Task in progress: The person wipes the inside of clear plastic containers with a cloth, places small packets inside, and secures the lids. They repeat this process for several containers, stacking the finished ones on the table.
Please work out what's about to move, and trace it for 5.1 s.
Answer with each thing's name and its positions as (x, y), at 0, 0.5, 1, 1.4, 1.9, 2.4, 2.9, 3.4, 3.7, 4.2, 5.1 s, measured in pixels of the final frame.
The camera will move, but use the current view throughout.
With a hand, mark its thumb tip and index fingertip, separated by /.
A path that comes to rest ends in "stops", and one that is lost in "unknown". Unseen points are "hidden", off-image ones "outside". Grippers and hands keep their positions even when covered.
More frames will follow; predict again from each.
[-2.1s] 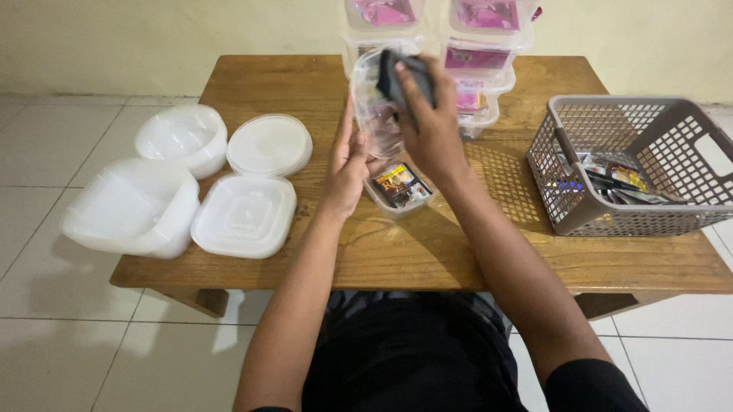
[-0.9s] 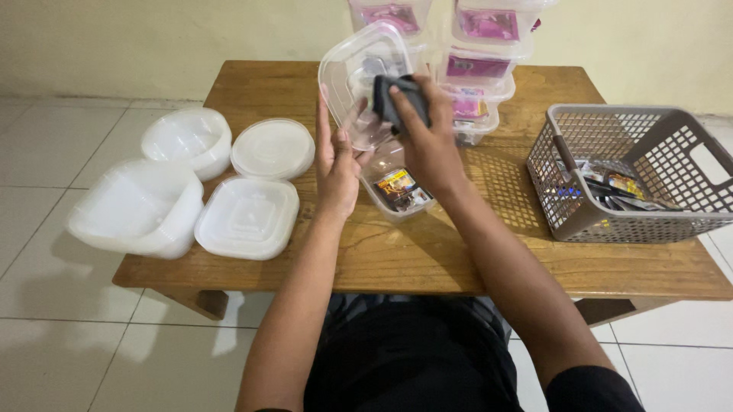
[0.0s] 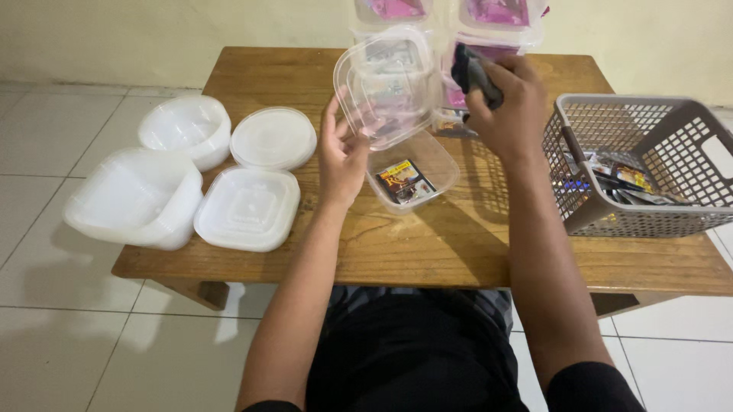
dark gray cloth: (473, 76) (496, 180) (516, 186) stops
clear square lid: (385, 88) (410, 110) (421, 139) (411, 159) (413, 162) (403, 157) (393, 149) (389, 144) (388, 147) (378, 130) (387, 128)
clear square plastic container: (411, 173) (411, 173) (411, 173) (411, 173) (414, 173) (407, 165) (397, 156) (392, 152) (390, 154) (381, 138) (389, 135)
left hand: (371, 127)/(341, 88) (378, 132)/(369, 121) (382, 150)/(393, 130) (360, 148)/(373, 125) (392, 162)/(380, 133) (389, 153)/(373, 119) (373, 137)/(349, 97) (369, 131)/(354, 102) (366, 131)/(354, 105) (360, 125)/(340, 94) (367, 131)/(334, 82)
right hand: (478, 89)/(484, 61) (468, 169)/(480, 155) (455, 117)/(451, 121) (440, 139)/(433, 125) (446, 142)/(439, 129) (442, 145)/(428, 112) (436, 148)/(418, 92) (423, 117)/(414, 87) (424, 115)/(410, 88) (417, 117)/(412, 80) (420, 115)/(425, 70)

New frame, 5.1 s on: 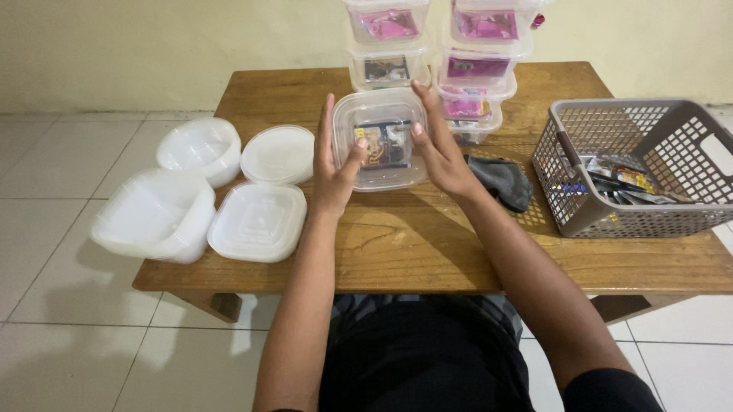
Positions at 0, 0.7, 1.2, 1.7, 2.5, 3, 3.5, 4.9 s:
clear square lid: (381, 138) (365, 129) (370, 106) (389, 21) outside outside outside outside
clear square plastic container: (381, 144) (367, 136) (371, 114) (389, 43) outside outside outside outside
left hand: (364, 141)/(331, 97) (350, 134)/(314, 100) (368, 152)/(310, 91) (387, 95)/(324, 31) outside outside outside (196, 158)/(164, 126)
right hand: (413, 124)/(416, 82) (388, 164)/(403, 92) (392, 148)/(423, 68) (407, 83)/(465, 5) outside outside outside (270, 120)/(267, 113)

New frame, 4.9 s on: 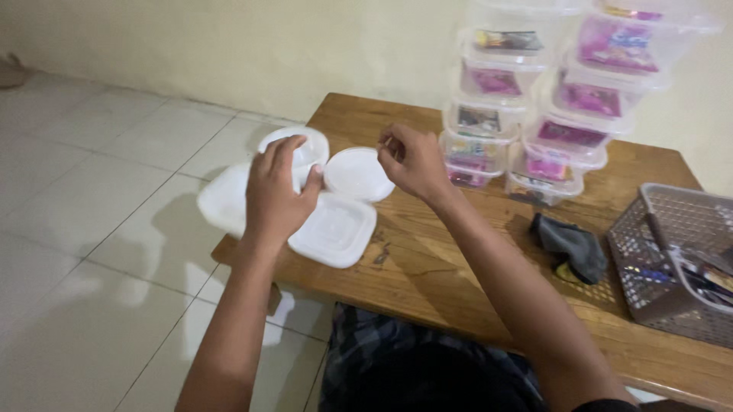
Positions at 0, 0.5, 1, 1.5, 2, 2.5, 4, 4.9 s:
dark gray cloth: (569, 247) (569, 247) (569, 247) (569, 247) (569, 247) (569, 247) (517, 205) (462, 213)
clear square plastic container: (234, 197) (234, 197) (253, 194) (249, 184) (251, 183) (260, 155) (481, 199) (480, 191)
left hand: (317, 169)/(301, 138) (274, 223)/(203, 172) (267, 213)/(199, 173) (268, 206)/(193, 164) (267, 206)/(200, 157) (276, 184)/(193, 147) (446, 190)/(449, 172) (445, 193)/(443, 163)
right hand: (383, 148)/(382, 142) (292, 172)/(294, 164) (287, 169)/(290, 169) (289, 162)/(289, 154) (290, 161)/(289, 155) (322, 139)/(321, 131) (520, 218)/(513, 202) (461, 246)/(459, 209)

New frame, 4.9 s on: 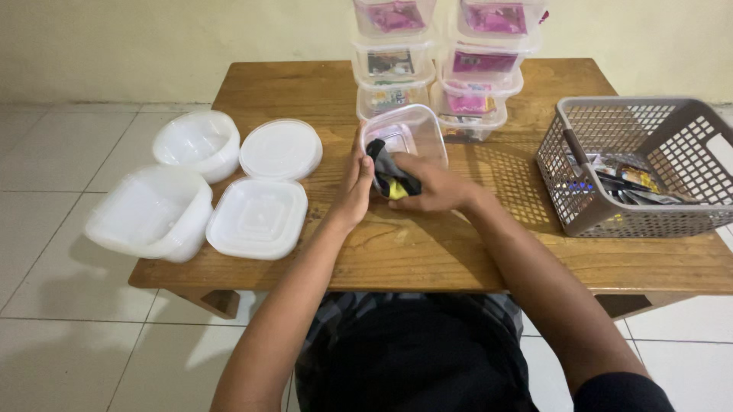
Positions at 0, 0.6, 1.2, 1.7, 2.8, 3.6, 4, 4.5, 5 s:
dark gray cloth: (391, 173) (399, 142) (389, 176) (396, 178) (395, 173) (395, 179) (397, 163) (384, 152) (395, 183)
right hand: (396, 206)/(387, 169) (411, 173)/(400, 130) (403, 187)/(385, 169) (410, 183)/(391, 161) (409, 183)/(390, 160) (401, 192)/(385, 168) (408, 182)/(394, 150) (388, 179)/(384, 145) (404, 195)/(390, 174)

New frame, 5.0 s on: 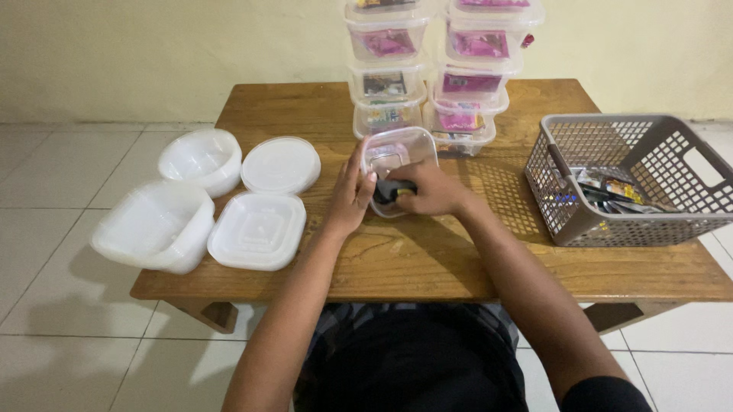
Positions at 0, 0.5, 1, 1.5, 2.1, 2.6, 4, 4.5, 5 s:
dark gray cloth: (392, 190) (385, 158) (391, 187) (394, 159) (396, 176) (400, 184) (388, 162) (395, 195) (391, 166)
clear square plastic container: (399, 165) (397, 168) (399, 164) (402, 171) (403, 165) (402, 165) (386, 175) stops
left hand: (373, 174)/(364, 140) (376, 174)/(365, 139) (375, 175)/(353, 138) (383, 178)/(372, 141) (387, 179)/(372, 139) (388, 182)/(374, 141) (378, 170)/(368, 140) (386, 177)/(371, 144) (386, 180)/(371, 144)
right hand: (401, 202)/(388, 183) (397, 177)/(384, 153) (397, 201)/(403, 188) (408, 179)/(397, 151) (393, 192)/(410, 180) (406, 204)/(407, 191) (406, 172)/(390, 154) (400, 204)/(405, 196) (403, 185)/(389, 161)

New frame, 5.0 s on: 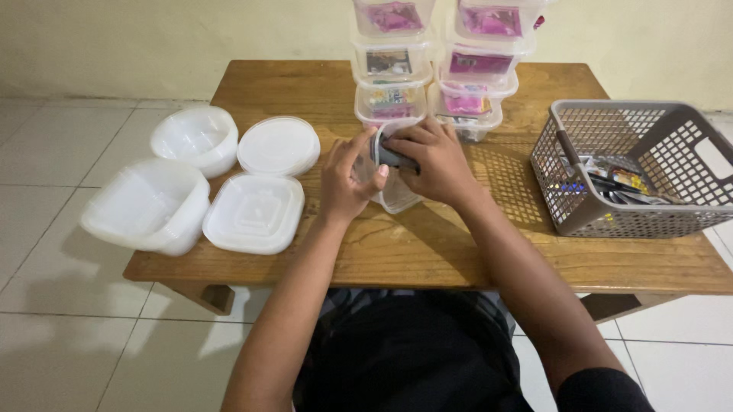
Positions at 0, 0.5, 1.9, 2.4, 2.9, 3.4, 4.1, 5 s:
dark gray cloth: (393, 153) (396, 185) (404, 188) (459, 160) (474, 168) (490, 162) stops
clear square plastic container: (389, 167) (392, 164) (402, 152) (389, 160) stops
left hand: (388, 168)/(373, 130) (392, 170)/(377, 130) (374, 154)/(370, 122) (354, 147)/(358, 135) (379, 147)/(358, 121) (586, 150)/(586, 128) (660, 153)/(655, 146) (496, 62)/(534, 97)
right hand: (405, 174)/(391, 148) (401, 193)/(394, 177) (422, 200)/(399, 181) (468, 178)/(463, 158) (491, 201)/(490, 170) (648, 138)/(647, 125) (638, 182)/(636, 163) (593, 85)/(570, 72)

